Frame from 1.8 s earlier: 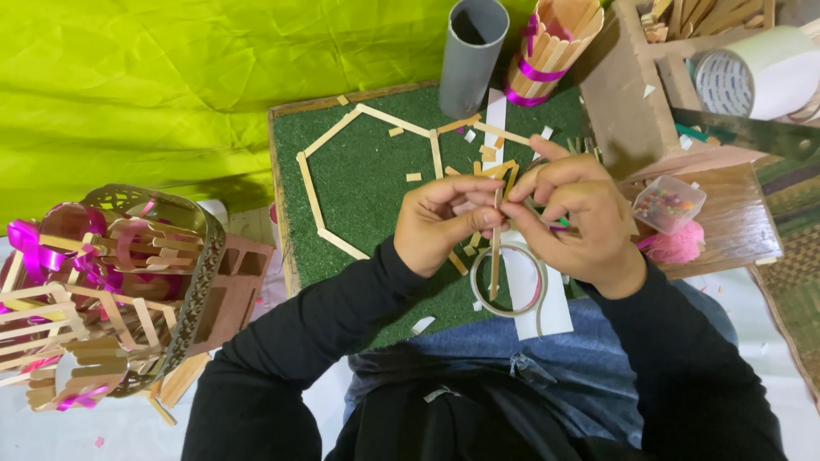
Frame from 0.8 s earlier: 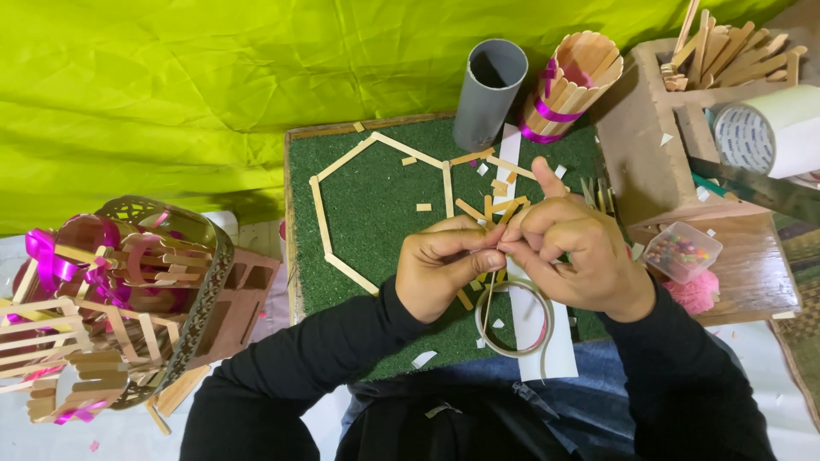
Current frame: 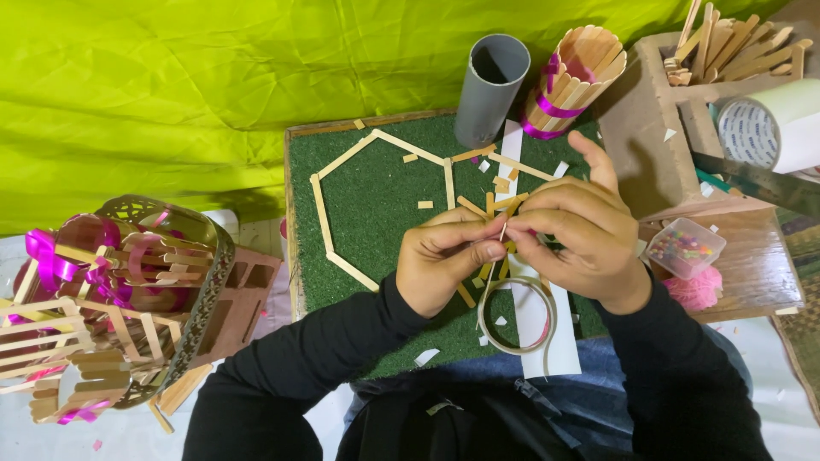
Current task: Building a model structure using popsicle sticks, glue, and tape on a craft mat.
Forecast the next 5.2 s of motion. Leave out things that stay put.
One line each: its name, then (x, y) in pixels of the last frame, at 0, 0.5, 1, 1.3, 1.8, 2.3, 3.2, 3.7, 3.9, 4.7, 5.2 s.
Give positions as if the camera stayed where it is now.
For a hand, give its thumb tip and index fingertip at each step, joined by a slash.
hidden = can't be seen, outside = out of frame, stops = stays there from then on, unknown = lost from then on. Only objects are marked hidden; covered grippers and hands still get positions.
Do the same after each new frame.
left hand: (508, 253)/(504, 224) (505, 247)/(501, 218) (506, 254)/(504, 226) (509, 254)/(507, 226) (497, 239)/(496, 212) (499, 238)/(497, 214) (501, 241)/(499, 215) (500, 243)/(499, 217) (501, 246)/(500, 220) stops
right hand: (505, 218)/(514, 227) (507, 229)/(559, 240) (506, 237)/(552, 249) (507, 224)/(533, 236) (501, 210)/(527, 208) (500, 214)/(528, 217) (508, 227)/(547, 236) (504, 229)/(542, 243) (503, 232)/(535, 245) (512, 211)/(520, 232) (519, 216)/(523, 240)

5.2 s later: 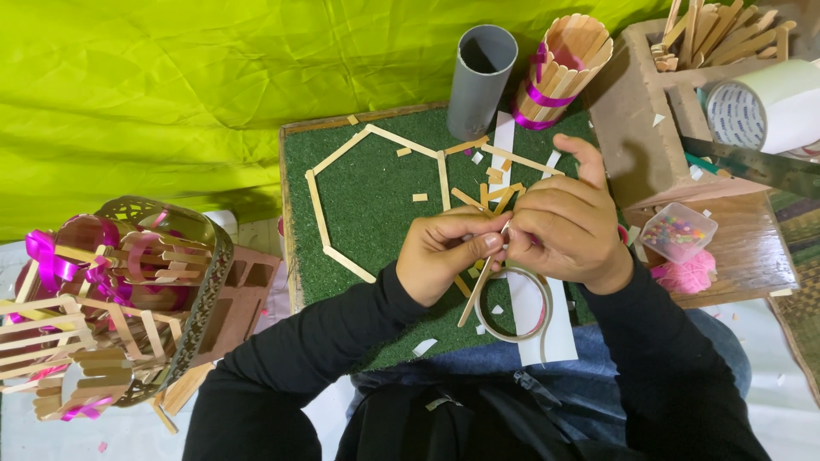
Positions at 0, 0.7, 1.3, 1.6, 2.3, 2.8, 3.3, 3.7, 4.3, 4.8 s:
wooden popsicle stick: (484, 273) (483, 267) (479, 257) (477, 250) (477, 228) (441, 167) (400, 134) (393, 135) (419, 155) (446, 159)
left hand: (498, 241)/(505, 219) (493, 235)/(503, 212) (493, 226)/(496, 201) (488, 217)/(490, 193) (463, 201)/(465, 168) (408, 143)/(406, 105) (354, 122)/(353, 84) (360, 117)/(362, 101) (392, 129)/(372, 123) (458, 199)/(459, 186)
right hand: (512, 206)/(518, 230) (524, 214)/(528, 222) (501, 203)/(506, 209) (502, 201)/(508, 208) (525, 218)/(511, 192) (466, 181)/(435, 183) (462, 162)/(444, 151) (435, 160)/(422, 152) (441, 180)/(433, 170) (459, 194)/(461, 178)

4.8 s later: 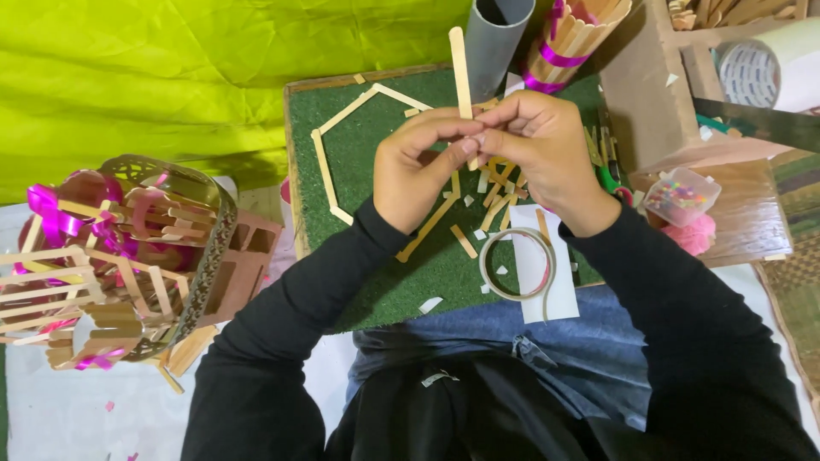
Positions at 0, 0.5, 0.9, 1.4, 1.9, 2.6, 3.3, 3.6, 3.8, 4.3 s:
wooden popsicle stick: (464, 99) (476, 101) (499, 130) (545, 168) (467, 103) (459, 102) (458, 105) (465, 108) (467, 110) (473, 115)
thin roll of double-sided tape: (518, 264) (518, 264) (521, 262) (513, 200) (507, 175) (495, 166) (487, 167) (490, 168) (491, 171) (490, 179)
green-handled scissors: (602, 169) (602, 169) (602, 169) (602, 169) (602, 169) (602, 169) (607, 163) (573, 194) (552, 188) (540, 185)
left hand: (475, 141)/(476, 126) (494, 167)/(494, 118) (501, 190)/(509, 137) (528, 229)/(549, 178) (499, 200)/(486, 121) (500, 182)/(478, 116) (482, 190)/(477, 122) (484, 191)/(484, 125) (486, 193)/(484, 129) (486, 197)/(490, 136)
right hand: (475, 138)/(477, 121) (553, 234)/(553, 223) (537, 232)/(538, 221) (529, 185)/(524, 170) (641, 176)/(635, 155) (596, 200)/(597, 197) (618, 206)/(632, 157) (593, 245)/(595, 170) (577, 235)/(576, 169) (562, 232)/(565, 170)

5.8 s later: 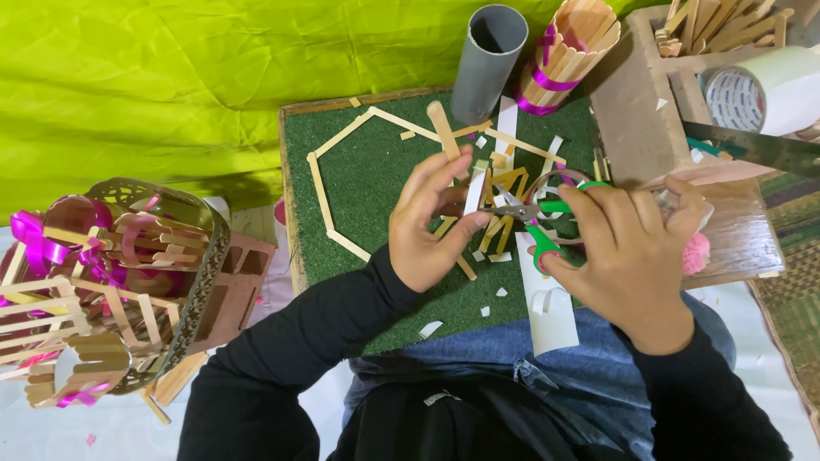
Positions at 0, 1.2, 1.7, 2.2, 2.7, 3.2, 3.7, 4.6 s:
wooden popsicle stick: (451, 147) (440, 136) (450, 137) (460, 139) (469, 145) (466, 152) (434, 141) (458, 153)
thin roll of double-sided tape: (474, 196) (472, 203) (486, 217) (489, 208) (485, 231) (512, 228) (534, 204) (545, 179)
green-handled scissors: (530, 215) (539, 227) (541, 238) stops
left hand: (485, 218)/(469, 157) (484, 209)/(458, 146) (492, 217)/(468, 149) (496, 217)/(474, 152) (502, 234)/(484, 161) (483, 223)/(484, 170) (459, 206)/(453, 154) (472, 198)/(473, 165)
right hand: (547, 232)/(568, 189) (546, 253)/(542, 247) (525, 200)/(513, 187) (506, 215)/(508, 203) (501, 233)/(511, 232) (511, 228)/(519, 233) (561, 216)/(560, 210) (502, 205)/(508, 207)

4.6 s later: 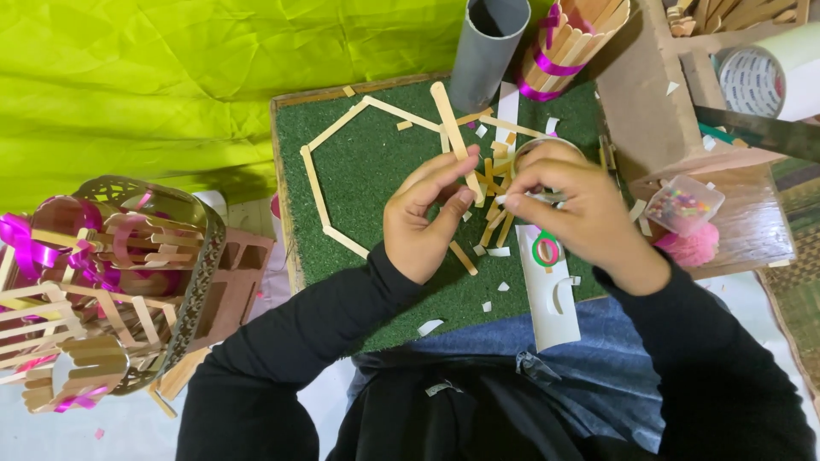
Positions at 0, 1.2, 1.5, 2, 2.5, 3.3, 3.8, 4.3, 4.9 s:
wooden popsicle stick: (459, 145) (471, 159) (470, 162) (465, 169) (454, 167) stops
small white piece of tape: (501, 200) (487, 204) (487, 209) (487, 213) (482, 213) hidden hidden hidden (480, 220)
left hand: (473, 191)/(474, 157) (485, 200)/(488, 173) (483, 205)/(486, 181) (487, 201)/(452, 149) (476, 194)/(448, 144) (471, 195)/(446, 146) (471, 198)/(447, 149) (469, 200)/(445, 150) (471, 198)/(440, 146)
right hand: (505, 199)/(511, 200) (488, 207)/(498, 205) (492, 209)/(509, 188) (492, 221)/(510, 191) (494, 212)/(497, 206) (476, 223)/(472, 235) (473, 228)/(471, 238) (475, 227)/(472, 239) (490, 224)/(488, 234)

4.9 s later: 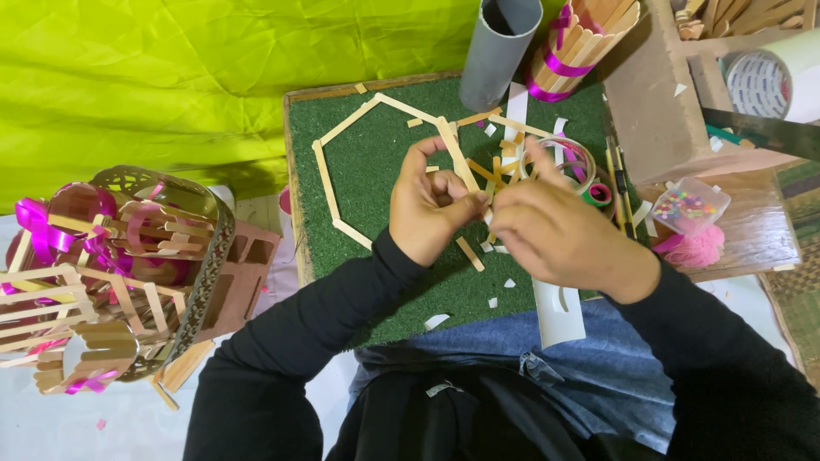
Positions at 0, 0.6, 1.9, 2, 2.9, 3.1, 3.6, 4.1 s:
right hand: (500, 220)/(498, 230) (501, 214)/(503, 212) (501, 225)/(506, 242) (498, 229)/(503, 242) (495, 236)/(494, 236) (506, 220)/(509, 221) (495, 221)/(498, 218) (501, 217)/(500, 208)

